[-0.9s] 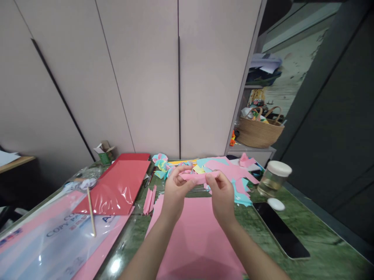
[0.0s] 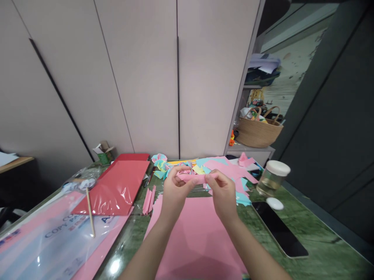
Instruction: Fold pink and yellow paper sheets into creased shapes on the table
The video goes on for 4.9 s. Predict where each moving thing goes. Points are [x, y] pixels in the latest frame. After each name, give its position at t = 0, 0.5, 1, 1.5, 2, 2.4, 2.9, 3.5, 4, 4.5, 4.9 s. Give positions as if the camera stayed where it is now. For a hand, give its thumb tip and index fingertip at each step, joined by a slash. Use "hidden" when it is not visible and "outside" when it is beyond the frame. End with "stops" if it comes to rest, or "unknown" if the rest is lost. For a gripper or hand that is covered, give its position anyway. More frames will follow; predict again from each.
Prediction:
folded pink paper strip: [195, 178] [197, 177] [197, 178] [200, 179] [198, 182] [198, 185] [203, 178] [202, 177] [198, 176] [196, 178] [196, 180]
left hand: [198, 178]/[189, 170] [191, 176]/[186, 170] [195, 177]/[191, 172] [204, 182]/[208, 172] [191, 179]/[193, 175] [192, 183]/[193, 183] [193, 186]/[195, 180] [191, 183]/[193, 181] [191, 177]/[185, 175] [201, 180]/[198, 178] [201, 180]/[200, 180]
right hand: [207, 175]/[208, 186] [212, 171]/[213, 182] [201, 178]/[200, 179] [205, 181]/[204, 181] [212, 181]/[210, 168] [209, 189]/[208, 188] [217, 179]/[216, 178] [214, 179]/[218, 180] [212, 173]/[217, 172] [204, 176]/[205, 167] [204, 175]/[202, 182]

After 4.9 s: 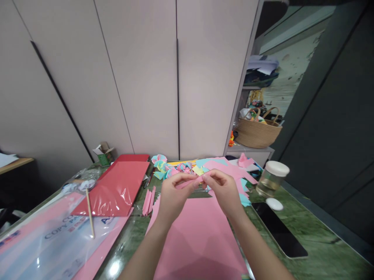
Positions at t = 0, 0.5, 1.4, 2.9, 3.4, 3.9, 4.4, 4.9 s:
left hand: [200, 180]/[199, 180] [200, 180]/[198, 180] [201, 180]/[200, 180] [198, 182]/[196, 176] [198, 181]/[199, 180] [200, 185]/[199, 192] [202, 185]/[199, 191] [200, 184]/[198, 189]

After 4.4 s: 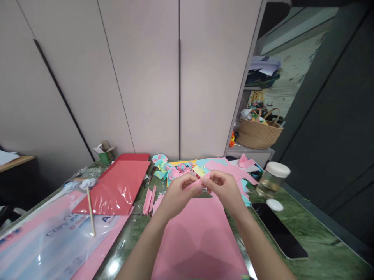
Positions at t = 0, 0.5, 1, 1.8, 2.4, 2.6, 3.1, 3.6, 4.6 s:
folded pink paper strip: [198, 182] [197, 181] [197, 181] [203, 179] [205, 178] [202, 179] [201, 179] [200, 181] [201, 178]
left hand: [203, 185]/[201, 191] [201, 183]/[200, 189] [202, 182]/[200, 190] [202, 186]/[199, 193] [203, 188]/[203, 191] [203, 185]/[201, 191] [203, 183]/[201, 191] [201, 182]/[197, 191] [196, 181]/[197, 182]
right hand: [202, 178]/[205, 186] [202, 179]/[205, 186] [204, 178]/[205, 185] [213, 171]/[215, 181] [216, 169]/[217, 178] [211, 171]/[213, 179] [202, 180]/[202, 186] [205, 179]/[205, 186] [208, 176]/[203, 181]

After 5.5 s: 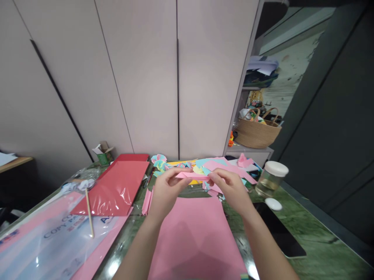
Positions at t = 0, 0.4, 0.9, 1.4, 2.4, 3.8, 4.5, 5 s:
folded pink paper strip: [193, 176] [192, 174] [194, 175] [194, 174] [195, 179] [198, 180] [199, 180] [215, 184]
left hand: [192, 177]/[191, 172] [189, 175]/[188, 172] [188, 177]/[190, 176] [192, 177]/[190, 175] [191, 178]/[192, 176] [192, 185]/[195, 189] [202, 185]/[201, 202] [213, 192]/[219, 206]
right hand: [210, 173]/[211, 186] [206, 176]/[203, 182] [207, 178]/[202, 175] [208, 176]/[206, 178] [207, 179]/[203, 177] [209, 173]/[208, 173] [204, 181]/[203, 183] [220, 178]/[220, 180]

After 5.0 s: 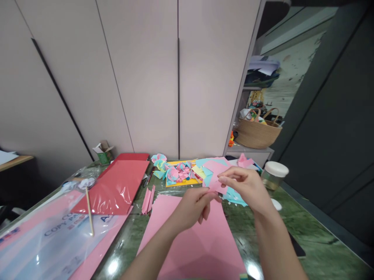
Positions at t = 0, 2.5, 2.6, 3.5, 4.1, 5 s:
folded pink paper strip: [215, 184] [197, 225] [206, 218] [194, 212] [198, 220] [198, 251]
right hand: [220, 178]/[220, 180] [206, 228]/[203, 223] [207, 219]/[205, 218] [205, 212]/[206, 218] [208, 218]/[206, 215] [209, 264]/[198, 243]

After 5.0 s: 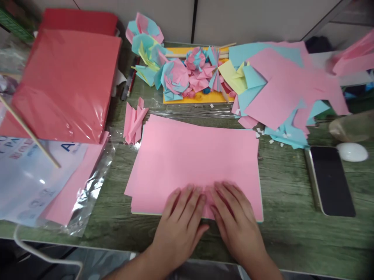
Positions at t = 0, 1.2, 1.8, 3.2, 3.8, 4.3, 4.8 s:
folded pink paper strip: [206, 196] [203, 194] [203, 193] [211, 188] [211, 188] stops
left hand: [205, 222]/[206, 198] [206, 224]/[205, 200] [205, 222]/[204, 199] [206, 220]/[204, 200] [210, 220]/[206, 196] [213, 218]/[205, 192] [217, 216]/[213, 192]
right hand: [217, 208]/[208, 191] [214, 207]/[205, 191] [213, 205]/[206, 191] [222, 199]/[223, 186] [228, 187]/[231, 189] [227, 186]/[231, 188] [231, 188]/[236, 184]

